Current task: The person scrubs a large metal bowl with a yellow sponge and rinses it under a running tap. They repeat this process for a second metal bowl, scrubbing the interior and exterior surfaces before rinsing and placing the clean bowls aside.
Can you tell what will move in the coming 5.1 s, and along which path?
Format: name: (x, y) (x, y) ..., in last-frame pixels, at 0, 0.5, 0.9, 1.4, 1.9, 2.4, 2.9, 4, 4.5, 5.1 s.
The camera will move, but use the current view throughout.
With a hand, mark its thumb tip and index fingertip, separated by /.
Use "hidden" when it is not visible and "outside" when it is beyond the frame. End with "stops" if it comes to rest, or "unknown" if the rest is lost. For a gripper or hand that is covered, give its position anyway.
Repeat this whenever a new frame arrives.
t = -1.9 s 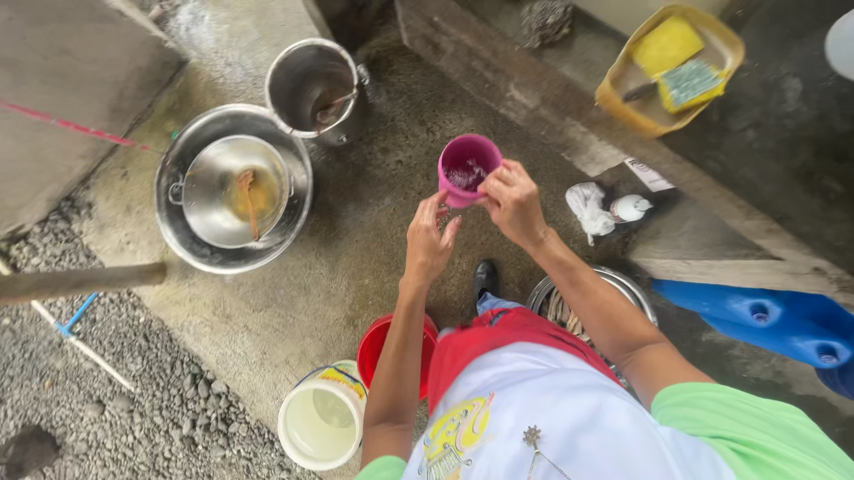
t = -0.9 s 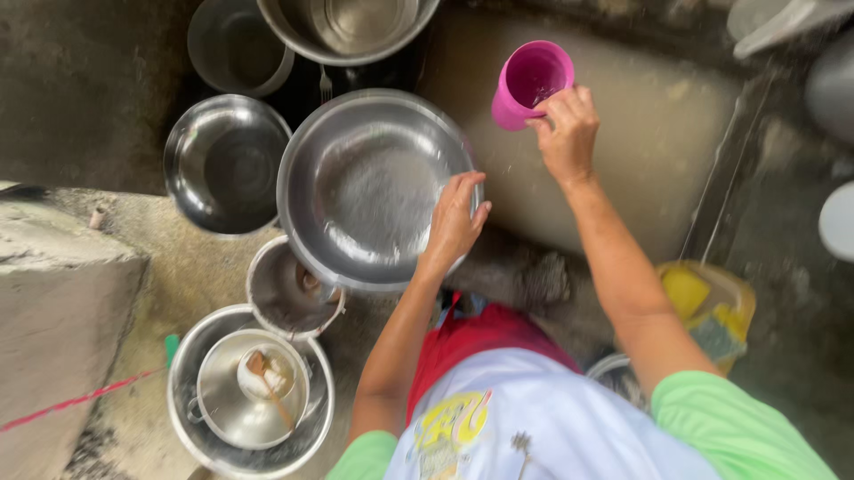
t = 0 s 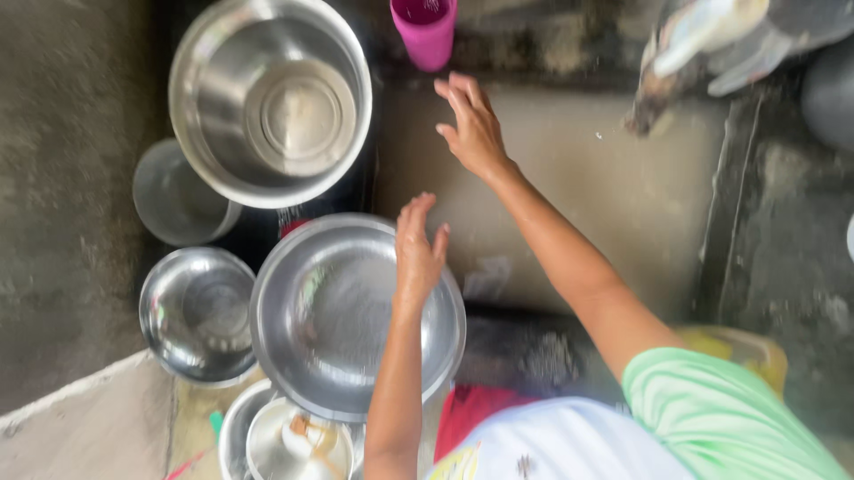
large wide steel bowl: (355, 317) (355, 317) (355, 317) (363, 260) (473, 242) (509, 260) (512, 284) (494, 261) (490, 263) (486, 259)
steel wool scrubber: (548, 360) (548, 360) (607, 387) (683, 327) hidden hidden hidden hidden hidden hidden
worn ragged yellow-green sponge: (765, 447) (765, 447) (765, 447) (765, 447) (765, 447) (735, 404) (689, 378) (667, 350) (665, 350) (660, 349)
left hand: (443, 227)/(431, 199) (406, 350)/(394, 330) (348, 375)/(291, 382) (361, 348)/(349, 334) (429, 337)/(410, 317) (438, 338)/(430, 316) (438, 350)/(431, 324) (425, 339)/(416, 313) (422, 339)/(412, 315) (420, 343)/(411, 321)
right hand: (445, 131)/(443, 92) (544, 374)/(549, 335) (585, 363)/(587, 345) (653, 301)/(667, 283) (637, 239)/(668, 226) (684, 388)/(720, 365) (697, 365)/(712, 353) (648, 348)/(658, 353) (638, 353)/(652, 352) (648, 345)/(660, 342)

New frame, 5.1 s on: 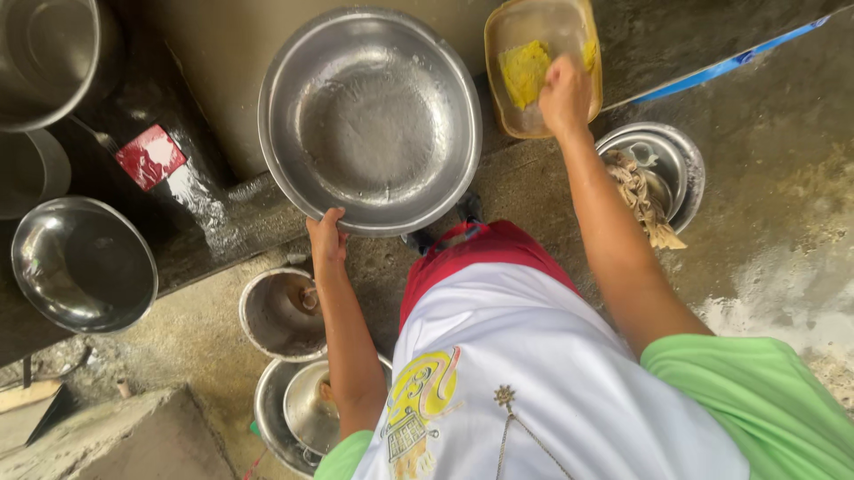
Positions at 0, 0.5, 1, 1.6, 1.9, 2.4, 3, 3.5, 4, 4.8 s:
yellow sponge with dark green scouring side: (515, 76) (515, 76) (515, 76) (515, 76) (515, 76) (515, 76) (515, 76) hidden hidden (542, 28)
worn ragged yellow-green sponge: (531, 69) (545, 38) (545, 38) (545, 38) (545, 38) (569, 74) (551, 22) (560, 61) (557, 74) (551, 99)
yellow plastic soap tub: (542, 67) (542, 67) (542, 67) (544, 57) (549, 47) (550, 54) (552, 51) (563, 51) (572, 51) (547, 65)
left hand: (339, 210)/(330, 203) (339, 208)/(332, 202) (338, 209)/(327, 199) (496, 118)/(490, 91) (526, 101)/(523, 93) (530, 99)/(530, 93) (540, 98)/(539, 76) (535, 66)/(540, 40) (527, 87)/(531, 72) (443, 158)/(407, 121)
right hand: (539, 87)/(545, 76) (539, 78)/(555, 48) (519, 111)/(524, 88) (548, 73)/(567, 16) (551, 73)/(571, 21) (575, 77)/(568, 51) (529, 59)/(538, 18) (569, 83)/(572, 54) (528, 56)/(553, 3) (557, 16)/outside

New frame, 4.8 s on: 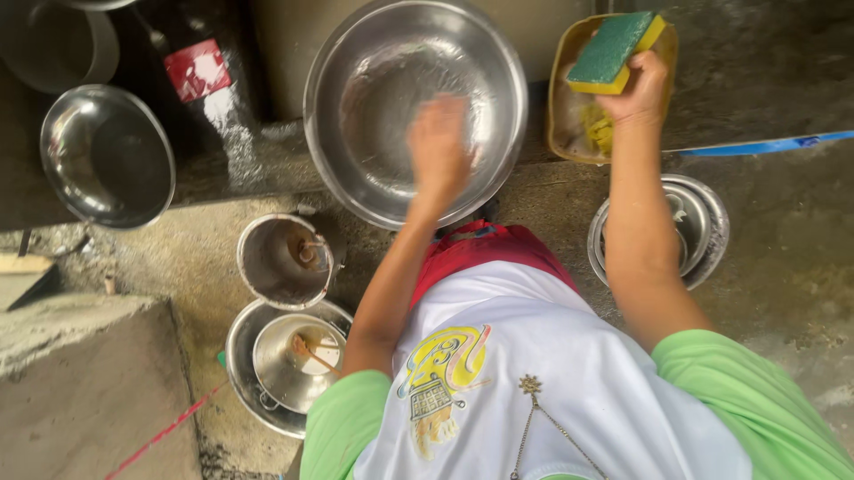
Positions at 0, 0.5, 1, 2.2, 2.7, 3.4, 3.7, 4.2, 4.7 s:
large wide steel bowl: (415, 113) (413, 105) (367, 38) (413, 102) (412, 106) (417, 112) (404, 113) (414, 126) (427, 133)
yellow sponge with dark green scouring side: (614, 52) (611, 57) (648, 49) (382, 156) (398, 79) (339, 116) (391, 50) (319, 106) (318, 111)
left hand: (476, 146)/(454, 99) (342, 162)/(330, 146) (346, 88)/(349, 40) (338, 183)/(318, 157) (341, 183)/(321, 153) (343, 192)/(323, 162) (334, 193)/(315, 164) (331, 188)/(315, 161) (334, 185)/(324, 164)
right hand: (630, 47)/(638, 18) (606, 64)/(616, 33) (667, 48)/(658, 21) (381, 145)/(369, 131) (397, 94)/(392, 74) (357, 136)/(349, 118) (379, 89)/(363, 56) (324, 113)/(308, 104) (318, 127)/(302, 108)

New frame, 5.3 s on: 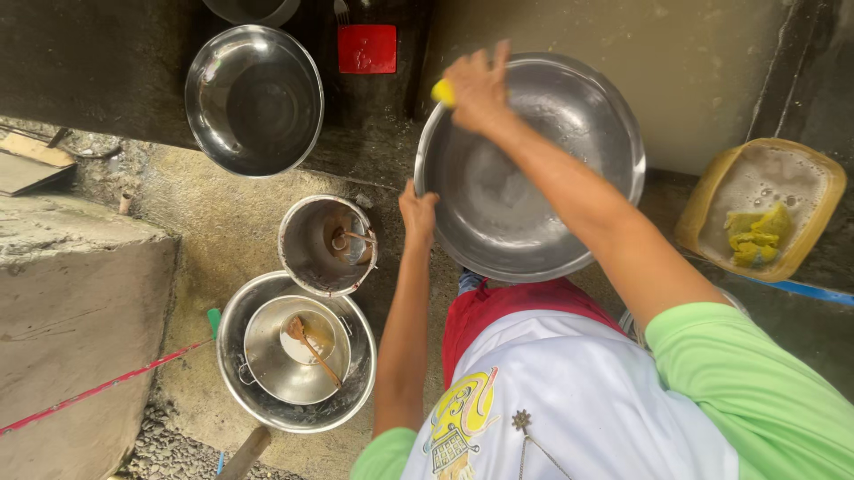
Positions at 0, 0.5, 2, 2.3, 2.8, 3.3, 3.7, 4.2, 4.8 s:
large wide steel bowl: (530, 167) (494, 143) (465, 121) (461, 112) (516, 84) (516, 71) (511, 96) (587, 45) (526, 106)
yellow sponge with dark green scouring side: (444, 92) (588, 126) (504, 79) (428, 184) outside (586, 4) (586, 33) (499, 98) (525, 79)
left hand: (434, 189)/(427, 168) (421, 195)/(408, 172) (389, 161)/(373, 112) (392, 152)/(362, 108) (430, 53)/(432, 67) (431, 63)/(435, 93) (439, 68)/(435, 92) (446, 74)/(443, 86) (448, 64)/(442, 83)
right hand: (451, 125)/(440, 94) (583, 105)/(608, 71) (486, 106)/(470, 75) (450, 225)/(438, 185) (498, 33)/outside outside (562, 1)/outside (523, 27)/(533, 5) (540, 8)/outside

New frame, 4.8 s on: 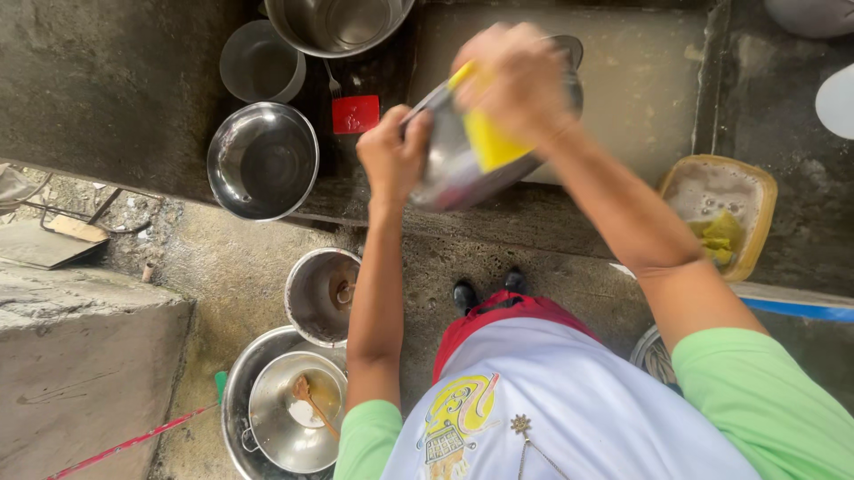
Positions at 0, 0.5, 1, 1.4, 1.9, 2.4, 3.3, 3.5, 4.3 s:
large wide steel bowl: (480, 140) (458, 113) (466, 95) (566, 115) (596, 94) (565, 48) (596, 48) (601, 39) (573, 19)
yellow sponge with dark green scouring side: (488, 127) (578, 116) (528, 24) (701, 103) (689, 231) stops
left hand: (414, 113)/(411, 129) (353, 156)/(369, 174) (376, 138)/(394, 131) (454, 128)/(473, 131) (490, 109)/(506, 113) (478, 65)/(491, 73) (507, 42)/(519, 59) (511, 39)/(521, 58) (488, 36)/(500, 50)
right hand: (475, 66)/(476, 58) (572, 65)/(570, 69) (505, 62)/(520, 36) (685, 110)/(722, 93) (741, 120)/(778, 98) outside outside outside outside

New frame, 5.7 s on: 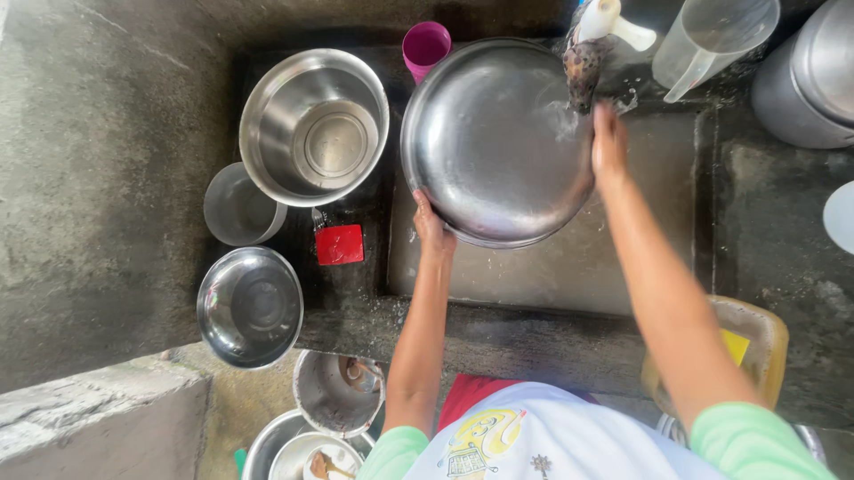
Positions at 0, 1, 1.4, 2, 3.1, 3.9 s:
large wide steel bowl: (500, 144) (592, 167) (621, 182) (537, 117) (574, 222) (492, 111)
left hand: (420, 190)/(439, 183) (483, 147)/(475, 144) (536, 92)/(541, 97) (487, 219)/(483, 206) (474, 262)/(473, 244) (428, 180)/(405, 158)
right hand: (593, 105)/(590, 97) (698, 181)/(709, 163) (715, 202)/(698, 212) (548, 240)/(547, 212) (556, 140)/(561, 119) (578, 133)/(596, 113)

